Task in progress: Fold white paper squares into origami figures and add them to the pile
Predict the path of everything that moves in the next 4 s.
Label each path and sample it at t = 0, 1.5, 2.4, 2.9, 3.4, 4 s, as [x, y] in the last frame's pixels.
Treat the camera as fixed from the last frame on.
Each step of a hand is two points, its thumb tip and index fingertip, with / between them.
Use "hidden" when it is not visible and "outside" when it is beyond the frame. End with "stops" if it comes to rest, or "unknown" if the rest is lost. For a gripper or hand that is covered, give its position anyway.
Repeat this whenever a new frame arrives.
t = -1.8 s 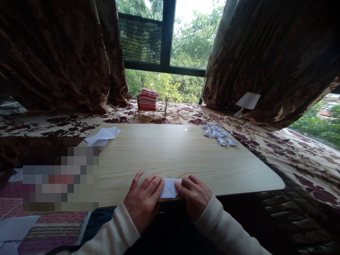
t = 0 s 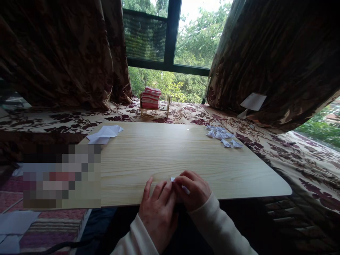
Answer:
white folded paper sheet: [176, 185] [171, 188] [174, 186] [180, 190] stops
left hand: [178, 209]/[181, 188] [163, 208]/[172, 199] [175, 189]/[173, 194] stops
right hand: [176, 181]/[174, 184] [174, 191]/[170, 193] [177, 191]/[171, 191] [188, 202]/[179, 198] stops

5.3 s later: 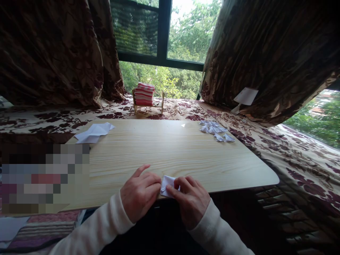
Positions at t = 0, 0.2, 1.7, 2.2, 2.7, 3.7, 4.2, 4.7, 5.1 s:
white folded paper sheet: [168, 185] [167, 185] [161, 181] [159, 181] [159, 181] [161, 182] [166, 185] [164, 185] [167, 184]
left hand: [156, 188]/[162, 191] [151, 195]/[160, 193] [150, 206]/[162, 193] [150, 207]/[162, 193] [148, 206]/[160, 194] [152, 202]/[161, 193] [153, 203]/[162, 193] [156, 198]/[165, 192] [157, 201]/[165, 194]
right hand: [175, 196]/[165, 188] [175, 198]/[165, 189] [161, 188]/[164, 195] [160, 185]/[161, 193] [160, 186]/[160, 194] [166, 191]/[157, 194] [176, 183]/[162, 177] [171, 184]/[164, 176] [177, 177]/[174, 175]

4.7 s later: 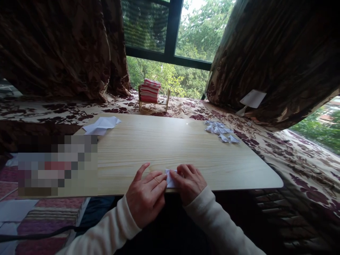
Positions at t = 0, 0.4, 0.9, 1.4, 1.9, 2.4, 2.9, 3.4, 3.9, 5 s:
white folded paper sheet: [171, 179] [173, 179] [173, 178] [170, 184] [169, 186] [168, 187] [168, 186] [168, 187] [168, 177] [168, 182]
left hand: [164, 190]/[172, 185] [165, 193]/[173, 187] [170, 195]/[177, 185] [168, 196]/[173, 182] [166, 197]/[172, 182] [166, 198]/[171, 183] [166, 199]/[172, 183] [166, 199]/[172, 183] [167, 185]/[168, 173] [160, 180]/[162, 182]
right hand: [177, 178]/[170, 171] [183, 172]/[180, 171] [180, 177]/[177, 179] [180, 191]/[171, 181] [170, 181]/[166, 178] [171, 181]/[168, 177] [169, 180]/[169, 180] [169, 182]/[168, 181] [174, 176]/[175, 172] [171, 182]/[170, 173]

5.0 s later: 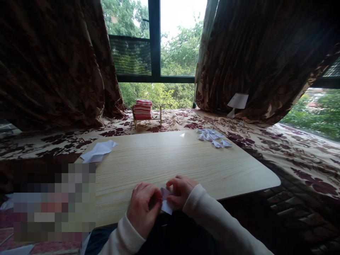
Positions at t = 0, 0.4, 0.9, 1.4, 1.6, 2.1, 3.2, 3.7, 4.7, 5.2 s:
white folded paper sheet: [166, 200] [161, 182] [163, 185] [158, 178] [161, 176] [166, 174] [165, 172] [166, 174] [169, 174] [166, 173]
left hand: [158, 199]/[160, 202] [160, 178]/[164, 179] [161, 175]/[164, 178] [155, 171]/[158, 172] [157, 170]/[159, 172] [165, 176]/[165, 185] [164, 177]/[163, 187] [167, 179]/[168, 189] [165, 177]/[165, 185] [166, 180]/[168, 177]
right hand: [170, 200]/[168, 190] [163, 182]/[167, 184] [163, 172]/[163, 178] [160, 172]/[160, 178] [166, 166]/[165, 177] [166, 167]/[166, 172] [172, 162]/[169, 174] [170, 166]/[168, 171] [173, 163]/[170, 165] [169, 167]/[168, 162]

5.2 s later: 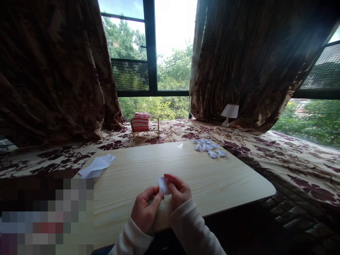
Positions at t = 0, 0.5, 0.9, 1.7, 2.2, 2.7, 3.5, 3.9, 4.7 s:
white folded paper sheet: [164, 186] [160, 184] [162, 188] [161, 185] [159, 187] [155, 191] [151, 190] [159, 195] [158, 197]
left hand: [164, 194]/[166, 190] [159, 190]/[164, 188] [159, 190]/[164, 194] [158, 190]/[159, 180] [153, 186]/[155, 180] [153, 185]/[155, 186] [150, 187]/[140, 174] [156, 193]/[155, 181] [154, 189]/[154, 181]
right hand: [167, 180]/[166, 175] [162, 187]/[161, 176] [166, 181]/[163, 177] [166, 179]/[162, 183] [163, 182]/[160, 180] [160, 186]/[157, 186] [164, 186]/[164, 174] [172, 182]/[167, 180] [163, 187]/[162, 176]

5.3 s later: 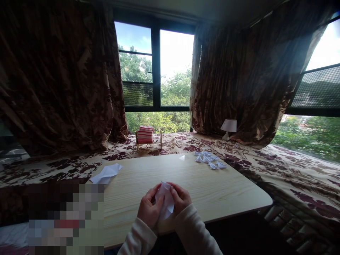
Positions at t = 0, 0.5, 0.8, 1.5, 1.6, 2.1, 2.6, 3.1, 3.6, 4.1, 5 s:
white folded paper sheet: [165, 201] [164, 203] [163, 204] [160, 202] [163, 201] [167, 219] [172, 224] [172, 224] [173, 225] stops
left hand: [164, 194]/[161, 185] [160, 191]/[162, 187] [158, 191]/[159, 189] [155, 189]/[156, 193] [157, 188]/[159, 192] [160, 201]/[157, 206] [169, 221]/[171, 211] [170, 223]/[171, 211] [170, 224]/[173, 215] stops
right hand: [169, 187]/[166, 185] [169, 188]/[164, 186] [168, 190]/[165, 184] [165, 190]/[163, 188] [166, 189]/[165, 190] [173, 202]/[176, 210] [176, 211]/[175, 211] [175, 214]/[172, 211] [179, 218]/[173, 215] [183, 219]/[173, 218] [181, 221]/[173, 219]

